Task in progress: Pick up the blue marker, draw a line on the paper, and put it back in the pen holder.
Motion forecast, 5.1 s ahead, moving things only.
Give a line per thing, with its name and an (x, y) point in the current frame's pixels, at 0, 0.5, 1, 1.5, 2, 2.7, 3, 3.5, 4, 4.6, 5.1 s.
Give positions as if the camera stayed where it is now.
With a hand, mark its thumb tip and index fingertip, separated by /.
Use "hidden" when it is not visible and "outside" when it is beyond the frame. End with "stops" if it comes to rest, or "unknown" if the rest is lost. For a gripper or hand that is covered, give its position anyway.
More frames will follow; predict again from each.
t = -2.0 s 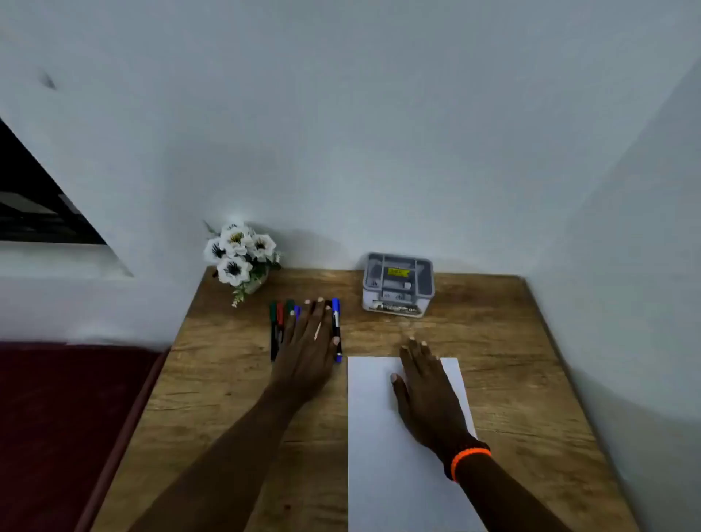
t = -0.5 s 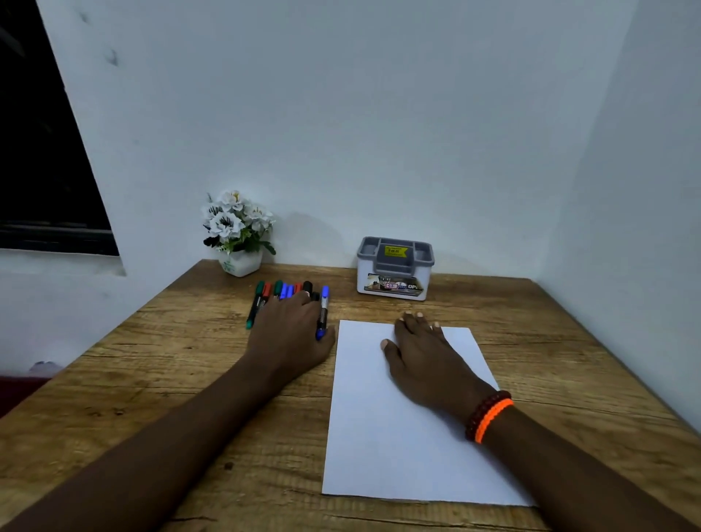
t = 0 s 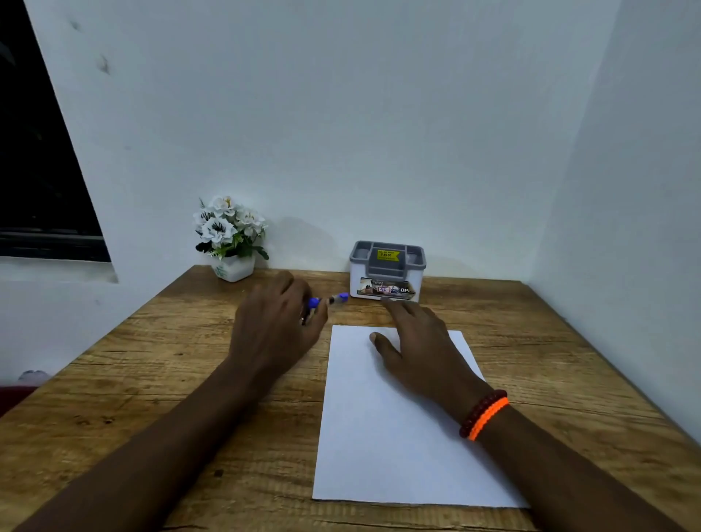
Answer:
blue marker: (328, 299) (360, 308) (397, 308) (398, 305) (419, 296) (374, 300) (376, 302) (370, 304) (368, 305) (371, 306) (374, 305)
blue marker cap: (313, 303) (358, 341) (358, 325) (356, 322) (326, 313) (318, 323) stops
left hand: (322, 302)/(306, 305) (368, 275)/(351, 277) (381, 318)/(377, 331) (381, 307)/(362, 334) (364, 344)/(332, 327) (348, 355)/(334, 321) (346, 353)/(330, 319) (345, 352)/(333, 319) (347, 353)/(332, 318) (346, 353)/(326, 328) (346, 352)/(329, 324)
right hand: (377, 332)/(384, 299) (351, 319)/(354, 307) (388, 304)/(384, 316) (386, 297)/(379, 311) (401, 292)/(397, 301) (351, 302)/(351, 313) (354, 306)/(357, 316) (350, 307)/(351, 319) (351, 310)/(351, 319) (352, 310)/(354, 322) (353, 309)/(358, 319)

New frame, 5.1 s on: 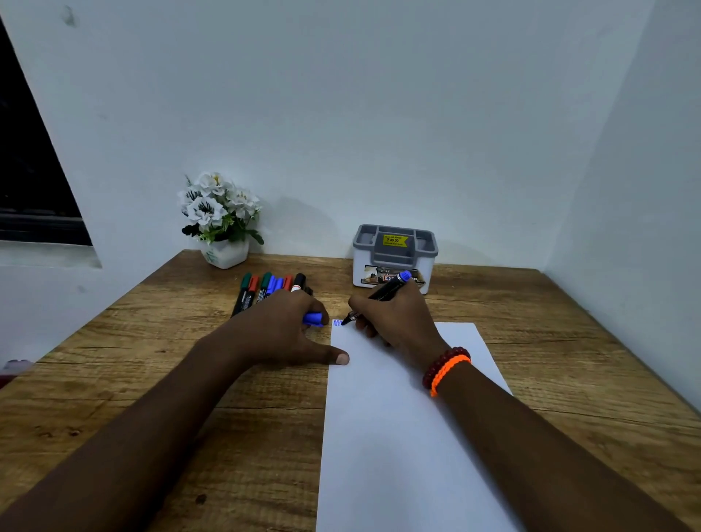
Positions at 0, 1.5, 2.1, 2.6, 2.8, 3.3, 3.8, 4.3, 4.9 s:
blue marker: (379, 295) (387, 294) (390, 294) (393, 293) (392, 292) (396, 292) (398, 291) (401, 291) (412, 279)
right hand: (357, 301)/(362, 312) (363, 299)/(370, 307) (364, 298)/(372, 302) (366, 296)/(373, 299) (367, 294)/(373, 295) (372, 296)/(376, 297) (371, 294)/(377, 288) (374, 293)/(382, 289) (381, 274)/(389, 284)

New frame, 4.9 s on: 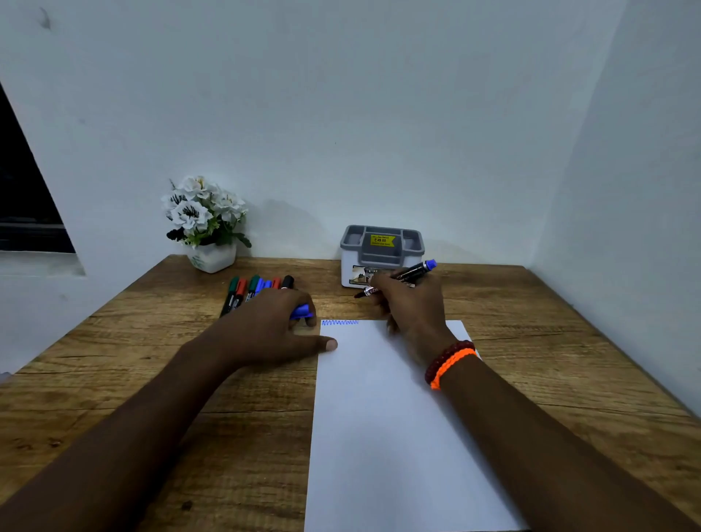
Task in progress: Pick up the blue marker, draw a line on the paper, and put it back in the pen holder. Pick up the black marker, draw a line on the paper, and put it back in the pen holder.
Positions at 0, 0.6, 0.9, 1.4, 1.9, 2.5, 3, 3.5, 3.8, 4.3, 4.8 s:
blue marker: (399, 277) (363, 274) (357, 278) (349, 287) (335, 297) (351, 286) (361, 200) (346, 226) stops
blue marker cap: (301, 312) (297, 291) (299, 292) (303, 295) (292, 295) (357, 245) (367, 174) (346, 209) (341, 215) stops
left hand: (336, 340)/(317, 323) (313, 298)/(315, 298) (312, 300)/(319, 301) (309, 300)/(322, 299) (303, 301)/(319, 285) (311, 289)/(313, 274) (319, 294)/(317, 277) (320, 296)/(316, 277) (315, 294)/(312, 278) (306, 301)/(291, 290) (304, 301)/(294, 297)
right hand: (368, 274)/(377, 283) (349, 269)/(348, 277) (341, 275)/(340, 282) (331, 284)/(327, 290) (343, 290)/(339, 298) (350, 298)/(359, 228) (361, 214)/(367, 164) (346, 234)/(343, 197) (346, 231)/(343, 206) (351, 302)/(358, 312) (359, 314)/(365, 323)

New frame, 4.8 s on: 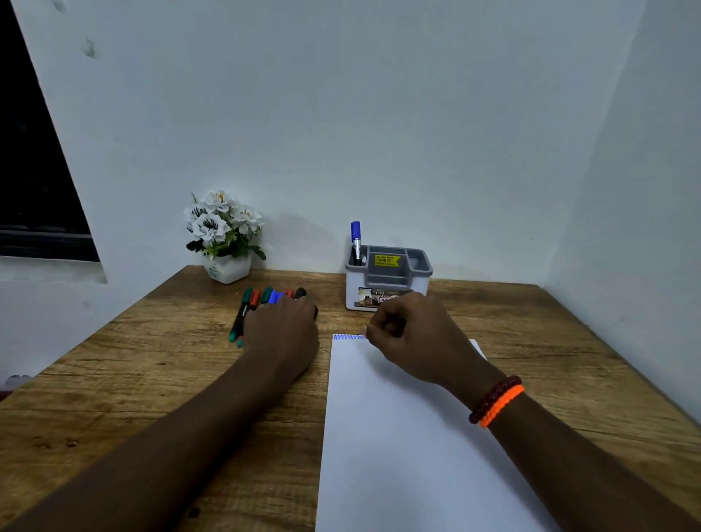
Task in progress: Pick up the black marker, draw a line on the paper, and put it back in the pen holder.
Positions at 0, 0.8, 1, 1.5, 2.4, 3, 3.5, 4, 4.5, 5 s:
black marker with teal end: (314, 312) (367, 307) (363, 311) (361, 311) (417, 316) (413, 308) (411, 310) (413, 309) stops
black marker cap: hidden (355, 297) (348, 302) (347, 303) hidden hidden (336, 341) stops
left hand: (315, 314)/(306, 309) (348, 287)/(355, 299) (346, 289)/(357, 294) (346, 292)/(355, 294) (368, 354)/(362, 342) stops
right hand: (369, 328)/(375, 336) (372, 307)/(360, 318) (365, 307)/(360, 337) (362, 303)/(350, 324) (396, 308)/(388, 312) (391, 320)/(391, 328) (389, 323)/(391, 332) (390, 322)/(394, 327) stops

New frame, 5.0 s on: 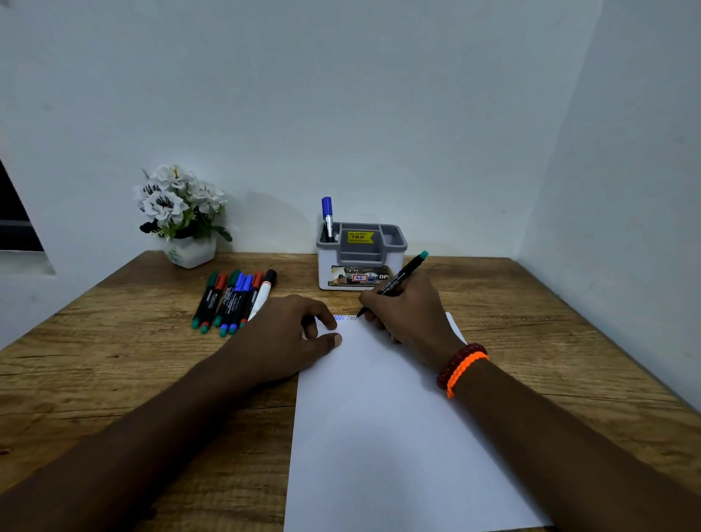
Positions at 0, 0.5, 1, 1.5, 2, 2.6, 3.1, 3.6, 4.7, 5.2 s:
black marker with teal end: (393, 283) (396, 283) (398, 283) (401, 282) (402, 282) (406, 282) (409, 282) (411, 282) (416, 281) (431, 275)
black marker cap: (307, 321) (307, 321) (306, 321) (306, 321) (307, 320) (307, 321) (306, 321) (306, 320) (306, 320) (303, 306)
left hand: (341, 334)/(337, 323) (342, 333)/(338, 321) (343, 333)/(338, 322) (342, 334)/(337, 323) (342, 333)/(338, 322) (343, 334)/(338, 323) (344, 333)/(339, 321) (344, 332)/(339, 322) (343, 333)/(338, 324) (312, 306)/(328, 294)
right hand: (367, 297)/(372, 305) (367, 295)/(372, 292) (371, 295)/(373, 297) (375, 296)/(380, 302) (377, 295)/(382, 303) (378, 293)/(384, 304) (381, 293)/(388, 305) (383, 292)/(392, 306) (387, 289)/(397, 304) (396, 273)/(401, 294)

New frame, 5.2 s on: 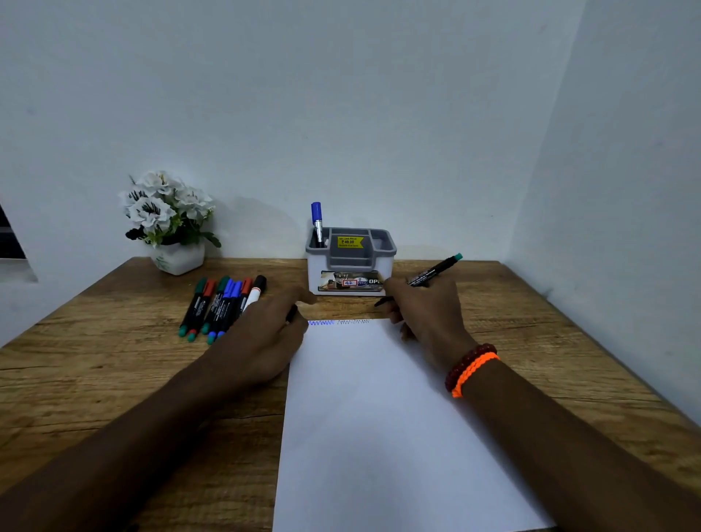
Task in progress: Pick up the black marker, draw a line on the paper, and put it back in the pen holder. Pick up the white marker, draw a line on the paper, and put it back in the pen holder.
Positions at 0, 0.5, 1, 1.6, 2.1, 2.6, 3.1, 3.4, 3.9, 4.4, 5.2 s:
black marker with teal end: (419, 280) (404, 275) (395, 274) (367, 280) (364, 285) (343, 278) (330, 310) (365, 202) (341, 203) (333, 213) (333, 213)
black marker cap: (292, 313) (306, 307) (326, 283) (327, 288) (328, 290) (304, 270) (327, 267) (374, 166) (341, 187) (332, 208) (332, 208)
left hand: (301, 312)/(317, 299) (320, 294)/(323, 288) (309, 279)/(310, 280) (321, 299)/(320, 281) (315, 297)/(316, 281) (299, 276)/(301, 259) (308, 278)/(309, 274) (308, 312)/(311, 308) (310, 313)/(313, 312) (308, 312)/(310, 308) (266, 298)/(246, 303)
right hand: (385, 278)/(390, 299) (383, 274)/(371, 283) (381, 273)/(376, 277) (352, 279)/(353, 284) (344, 282)/(343, 288) (355, 285)/(349, 288) (327, 327)/(329, 237) (363, 209)/(378, 159) (334, 210)/(343, 182) (341, 195)/(348, 187) (321, 351)/(343, 353)

